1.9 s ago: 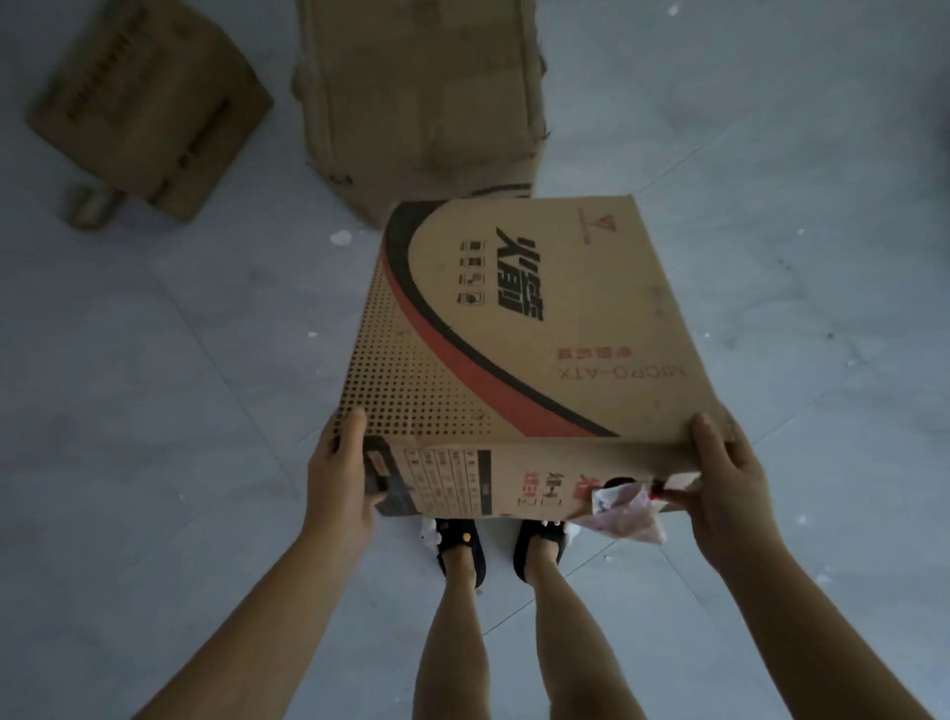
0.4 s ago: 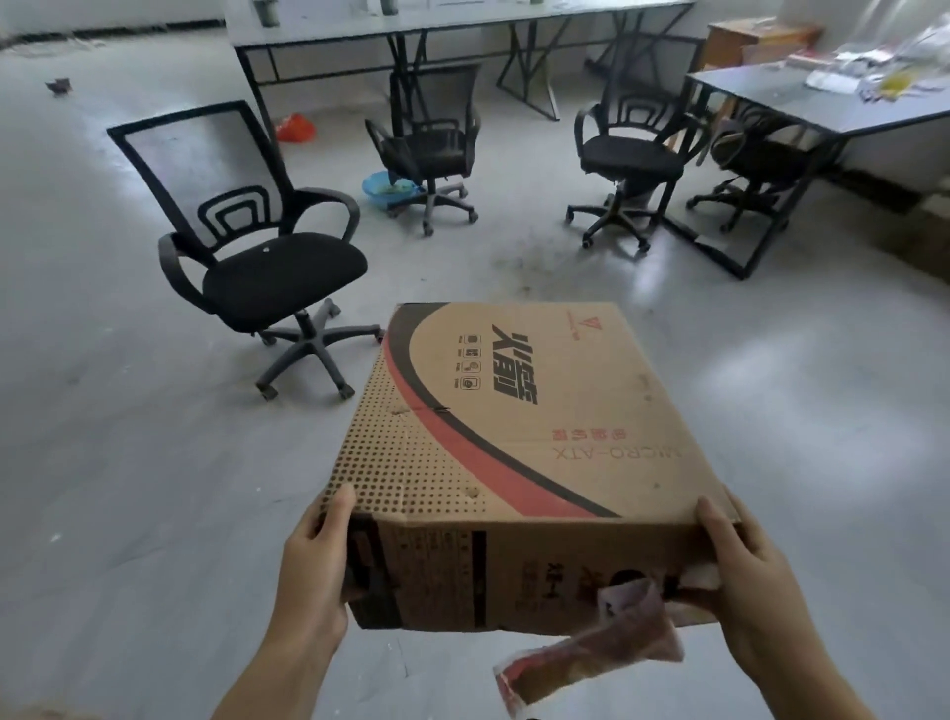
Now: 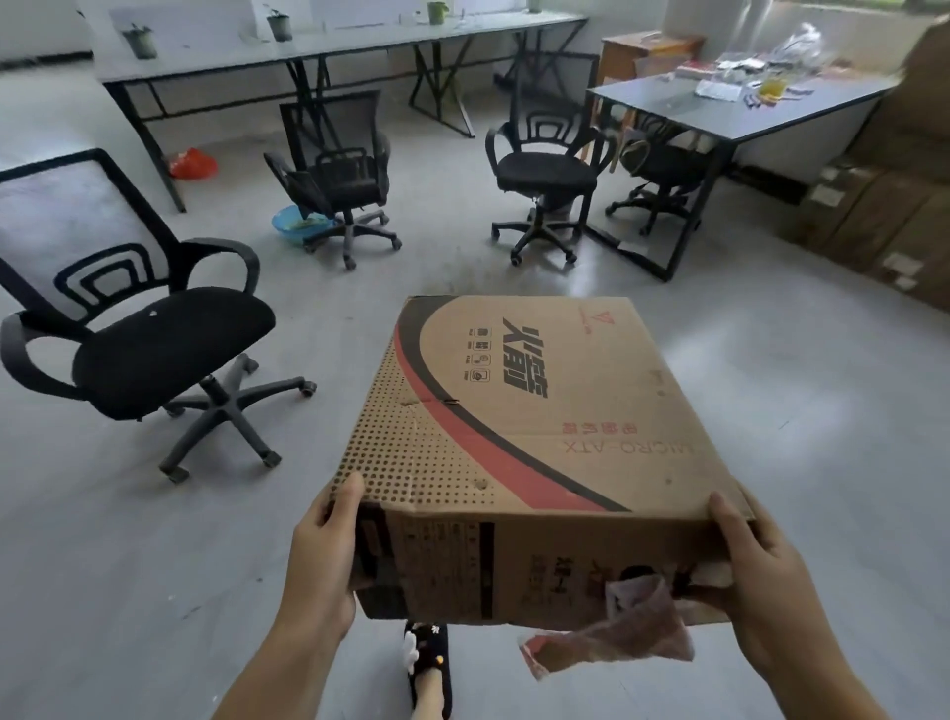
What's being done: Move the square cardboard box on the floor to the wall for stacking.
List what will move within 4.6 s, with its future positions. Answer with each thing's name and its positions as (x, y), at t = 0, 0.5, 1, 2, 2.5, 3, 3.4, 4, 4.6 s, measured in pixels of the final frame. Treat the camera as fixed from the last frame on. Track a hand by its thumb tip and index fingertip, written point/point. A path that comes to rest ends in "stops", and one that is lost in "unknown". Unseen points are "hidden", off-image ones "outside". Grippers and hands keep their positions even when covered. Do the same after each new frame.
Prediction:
cardboard box with red and black swoosh: (531, 441) (583, 292) (704, 228) (908, 145) outside outside outside outside outside
left hand: (356, 472)/(379, 471) (462, 242)/(472, 249) (617, 165)/(624, 175) (840, 85)/(848, 87) outside outside outside outside outside
right hand: (714, 488)/(708, 473) (701, 316)/(701, 322) (824, 231)/(824, 243) outside outside outside outside outside outside

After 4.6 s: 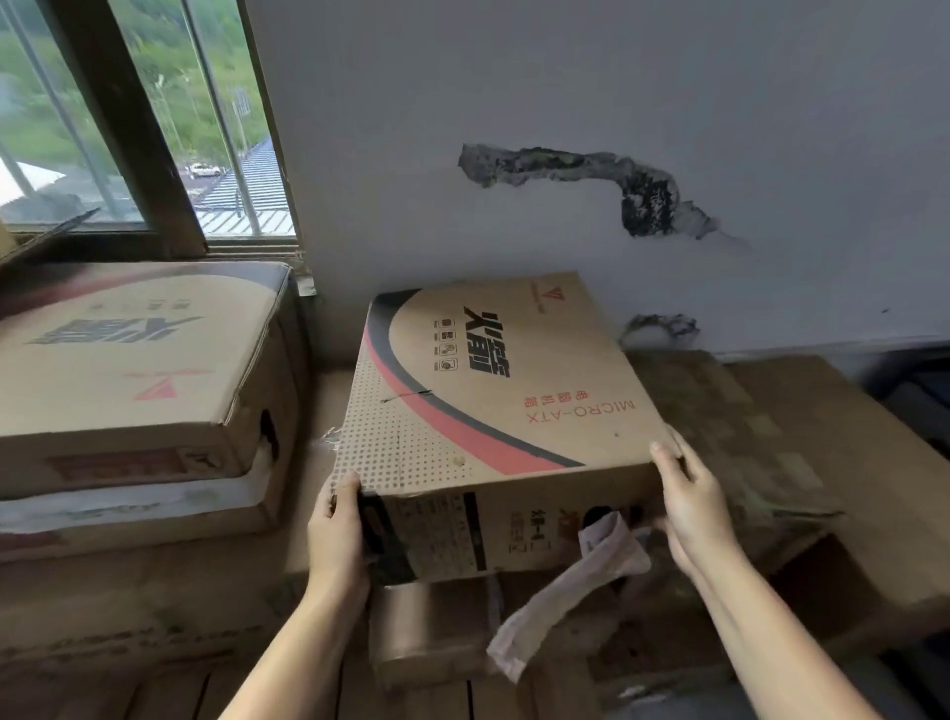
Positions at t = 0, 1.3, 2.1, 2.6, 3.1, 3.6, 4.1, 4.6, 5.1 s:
cardboard box with red and black swoosh: (497, 411) (487, 451) (477, 466) (477, 466) hidden hidden hidden hidden hidden
left hand: (351, 468)/(365, 458) (391, 532)/(364, 499) outside/(452, 715) outside unknown
right hand: (651, 439)/(652, 418) (589, 529)/(601, 460) outside/(649, 718) outside unknown

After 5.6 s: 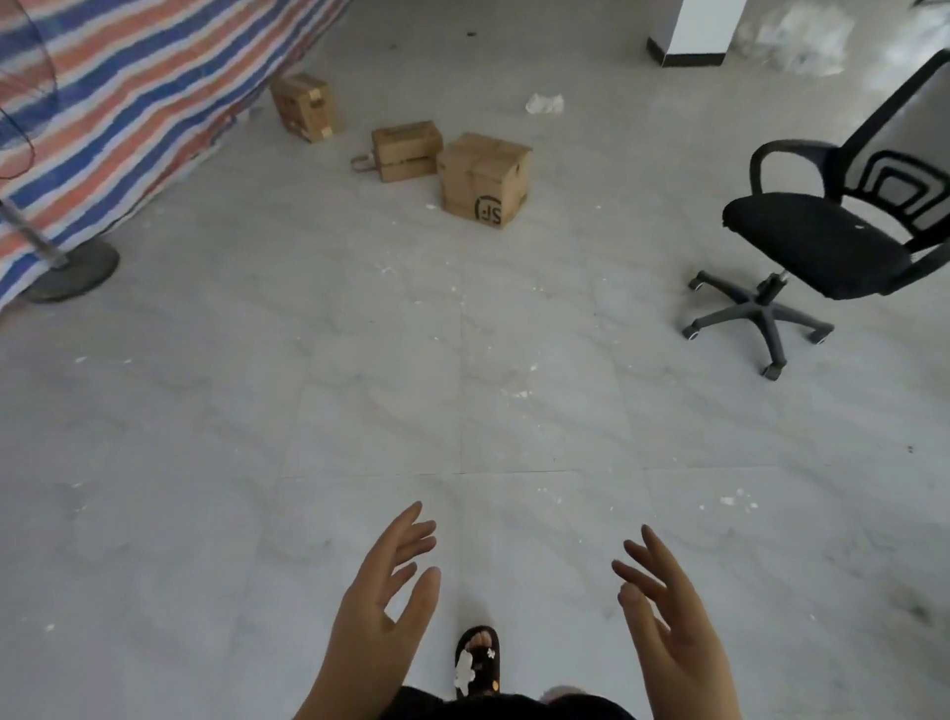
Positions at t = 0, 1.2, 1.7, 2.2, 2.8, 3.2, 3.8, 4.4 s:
plain taped cardboard box with SF logo: (484, 178) (484, 178) (484, 178) (484, 178) (484, 178) (484, 178) (475, 168) (498, 121)
left hand: (433, 580)/(430, 512) (541, 135)/(539, 111) (539, 71)/(541, 49) (554, 22)/(550, 10) (528, 32)/(522, 14) (510, 115)/(500, 119) (498, 167)/(495, 176) (506, 88)/(506, 90)
right hand: (620, 596)/(632, 538) (626, 141)/(630, 116) (608, 79)/(611, 58) (605, 37)/(605, 19) (569, 19)/(565, 14) (543, 91)/(537, 93) (521, 140)/(517, 143) (521, 68)/(517, 74)

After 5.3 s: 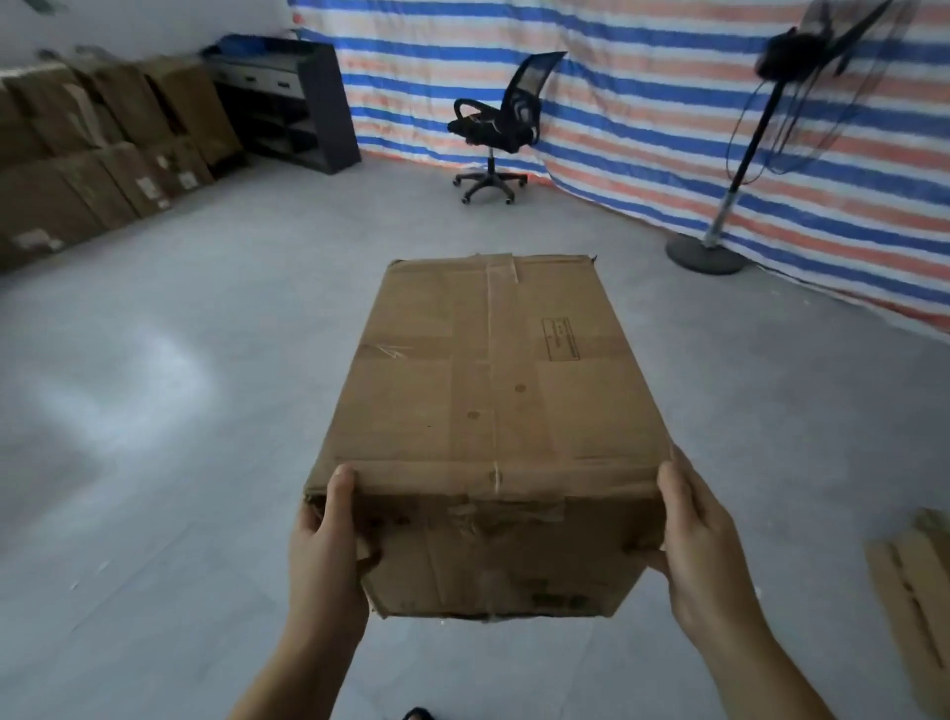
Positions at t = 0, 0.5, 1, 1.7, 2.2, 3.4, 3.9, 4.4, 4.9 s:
plain taped cardboard box with SF logo: (494, 423) (273, 327) (195, 230) (60, 171) (66, 130) (47, 72) (34, 25) outside outside
left hand: (344, 461)/(355, 456) (94, 354)/(111, 353) (72, 236)/(81, 242) outside outside outside outside/(1, 34) outside outside
right hand: (672, 454)/(660, 434) (370, 293)/(388, 293) (274, 182)/(287, 192) (130, 134)/(141, 142) (119, 101)/(125, 106) (84, 53)/(91, 58) (70, 11)/(71, 12) outside outside

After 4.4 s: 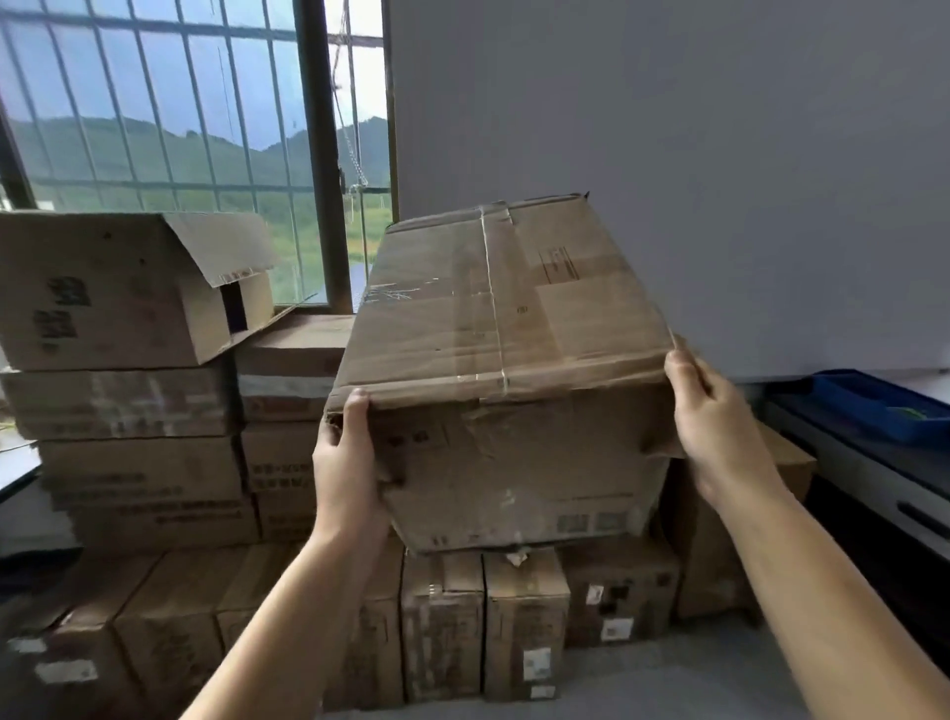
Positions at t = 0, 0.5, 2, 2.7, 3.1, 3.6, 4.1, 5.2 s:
plain taped cardboard box with SF logo: (505, 371) (494, 294) (458, 331) (458, 331) (458, 331) hidden hidden hidden
left hand: (356, 389)/(364, 383) (420, 291)/(411, 297) (436, 347)/(427, 360) (467, 470)/(470, 456) (468, 483)/(482, 475) (494, 620)/(532, 620) outside unknown
right hand: (677, 344)/(670, 338) (575, 277)/(574, 277) (513, 357)/(513, 356) (531, 450)/(544, 458) (513, 504)/(549, 529) outside unknown

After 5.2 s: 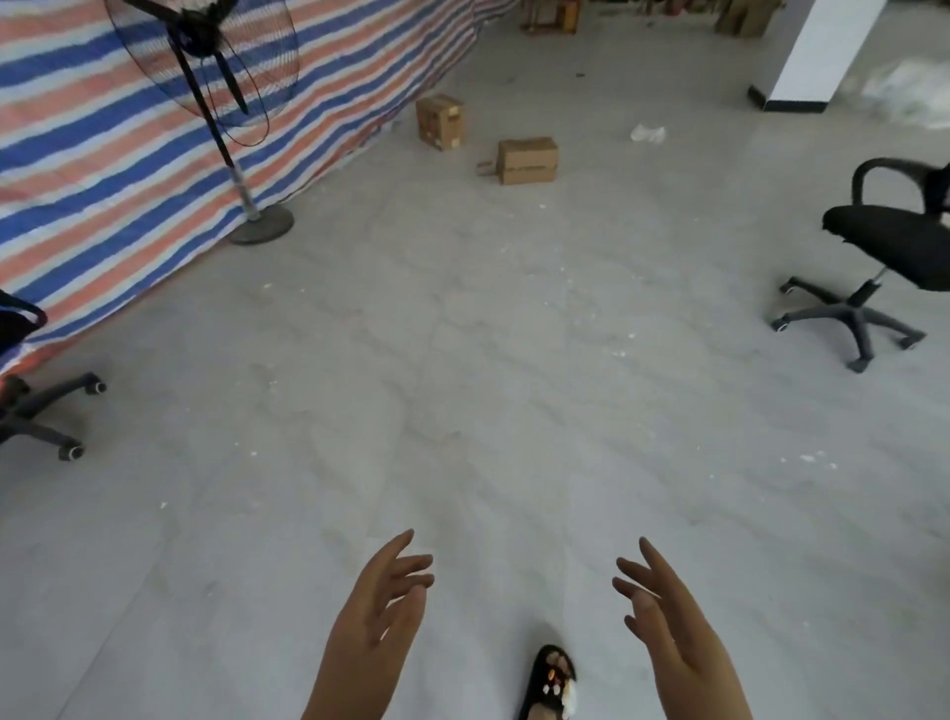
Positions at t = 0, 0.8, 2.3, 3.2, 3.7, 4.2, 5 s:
left hand: (418, 594)/(423, 544) (518, 226)/(521, 200) (576, 72)/(584, 51) (574, 45)/(572, 39) (558, 41)/(557, 31) (565, 85)/(558, 78) (546, 136)/(543, 144)
right hand: (637, 583)/(633, 544) (620, 239)/(618, 197) (625, 71)/(624, 56) (612, 40)/(610, 31) (590, 32)/(587, 30) (563, 65)/(558, 73) (541, 126)/(538, 131)

